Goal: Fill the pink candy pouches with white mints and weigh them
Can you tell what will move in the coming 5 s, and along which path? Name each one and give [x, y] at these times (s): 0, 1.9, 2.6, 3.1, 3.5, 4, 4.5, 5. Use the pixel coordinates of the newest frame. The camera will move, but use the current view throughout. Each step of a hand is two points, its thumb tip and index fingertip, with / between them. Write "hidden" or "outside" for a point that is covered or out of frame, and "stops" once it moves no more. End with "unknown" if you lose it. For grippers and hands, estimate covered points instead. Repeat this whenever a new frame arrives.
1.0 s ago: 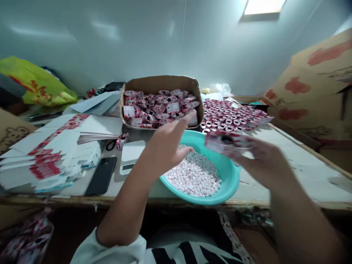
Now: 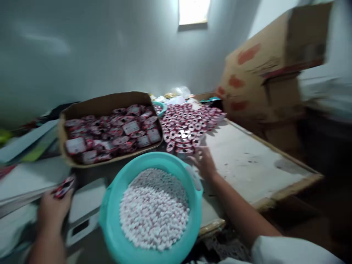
pink candy pouch: [190, 152] [179, 150] hidden hidden hidden hidden hidden hidden
pink candy pouch: [64, 188] [90, 187] stops
pink candy pouch: hidden [91, 133] [127, 175] [131, 178] [135, 181] [139, 188] [136, 185] [136, 181]
left hand: [75, 186]/[62, 191] [93, 137]/[91, 134] [130, 182]/[132, 166] [133, 185]/[136, 171] [134, 188]/[136, 173] [137, 197]/[144, 189] [135, 193]/[139, 184] [132, 191]/[136, 179]
right hand: [193, 157]/[196, 148] [167, 218]/[153, 208] [144, 210]/[140, 184] [160, 249]/[148, 220] [156, 234]/[150, 217] [147, 191]/[144, 181] [141, 194]/[136, 180] [176, 241]/[164, 192]

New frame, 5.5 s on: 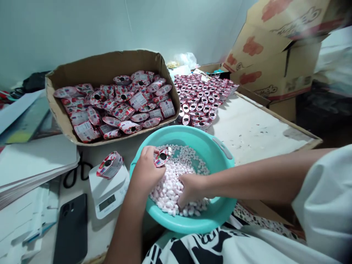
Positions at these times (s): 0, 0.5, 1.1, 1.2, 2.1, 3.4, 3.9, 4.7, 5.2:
pink candy pouch: [162, 157] [166, 163] [163, 159] [162, 156] [163, 157] [160, 152] [163, 156] stops
left hand: [159, 165]/[160, 154] [163, 171]/[165, 161] [164, 167]/[162, 157] [163, 165]/[162, 155] [159, 167]/[160, 159] [158, 162]/[156, 153] [162, 164]/[161, 157] [162, 162]/[158, 152] [159, 164]/[159, 154]
right hand: [180, 212]/[177, 190] [180, 181]/[174, 165] [191, 173]/[176, 148] [192, 187]/[171, 154] [187, 195]/[178, 183] [193, 212]/[175, 193] [174, 160]/[171, 153] [188, 199]/[165, 173] [194, 194]/[181, 192]

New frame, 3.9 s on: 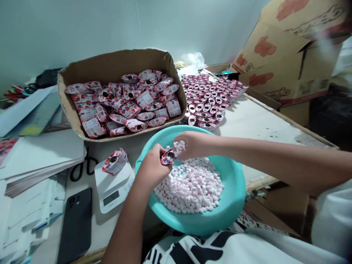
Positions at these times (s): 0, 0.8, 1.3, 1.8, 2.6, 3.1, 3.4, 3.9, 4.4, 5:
pink candy pouch: [169, 156] [167, 153] [167, 155] [169, 155] [167, 157] [175, 155] [173, 155] [173, 155] [179, 158] [180, 156]
left hand: [167, 165]/[167, 157] [167, 162]/[164, 152] [165, 164]/[165, 154] [170, 162]/[166, 158] [163, 163]/[168, 155] [170, 159]/[175, 160] [168, 161]/[173, 156] [167, 159]/[175, 158] [178, 164]/[175, 154] [95, 164]/[93, 162]
right hand: [180, 161]/[176, 154] [192, 201]/[169, 173] [199, 197]/[185, 194] [178, 154]/[168, 144] [187, 163]/[174, 161] [189, 157]/[173, 147] [192, 156]/[176, 147] [191, 157]/[174, 150] [184, 163]/[173, 149] [180, 162]/[177, 154]

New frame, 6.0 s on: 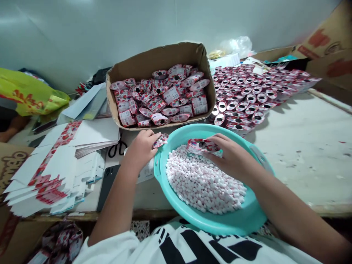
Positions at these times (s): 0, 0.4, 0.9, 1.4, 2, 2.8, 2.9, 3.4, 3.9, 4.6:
pink candy pouch: [160, 141] [159, 141] [141, 142] [125, 150] [139, 138] [137, 149] [135, 152] [151, 140] [159, 144] [156, 142]
pink candy pouch: [203, 147] [202, 151] [203, 153] [203, 155] [203, 156] [203, 160] [203, 162] stops
left hand: [153, 144]/[161, 133] [155, 143]/[162, 132] [140, 149]/[142, 135] [129, 154]/[121, 143] [141, 146]/[137, 132] [138, 155]/[134, 147] [138, 156]/[132, 149] [149, 144]/[148, 135] [151, 147]/[156, 138] [152, 147]/[157, 138]
right hand: [203, 151]/[203, 145] [205, 154]/[203, 148] [204, 157]/[202, 150] [202, 157]/[202, 152] [201, 159]/[202, 153] [202, 163]/[203, 159] [202, 164]/[204, 160] [201, 169]/[200, 162] [200, 171]/[200, 165] [199, 169]/[203, 164]

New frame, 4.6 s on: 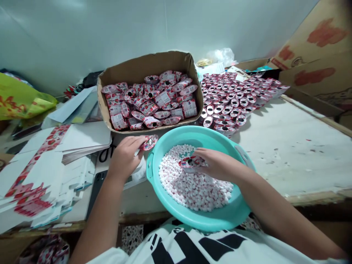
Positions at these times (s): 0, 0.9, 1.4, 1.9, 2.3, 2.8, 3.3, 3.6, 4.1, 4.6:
pink candy pouch: [149, 143] [127, 154] stops
pink candy pouch: [193, 163] [193, 156] [198, 143] [196, 144] stops
left hand: [144, 148]/[149, 139] [127, 160]/[123, 153] [155, 169]/[158, 161] [183, 184]/[185, 190] [182, 180]/[185, 185] [119, 147]/[121, 142] [123, 149]/[125, 146] [112, 145]/[113, 141] [172, 165]/[172, 150] [95, 166]/[97, 159]
right hand: [189, 168]/[193, 163] [191, 159]/[191, 152] [195, 148]/[200, 140] [193, 150]/[198, 143] stops

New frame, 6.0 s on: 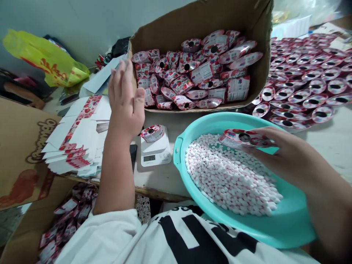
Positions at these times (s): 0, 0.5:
left hand: [142, 88]/[129, 60] [116, 148]/[123, 151]

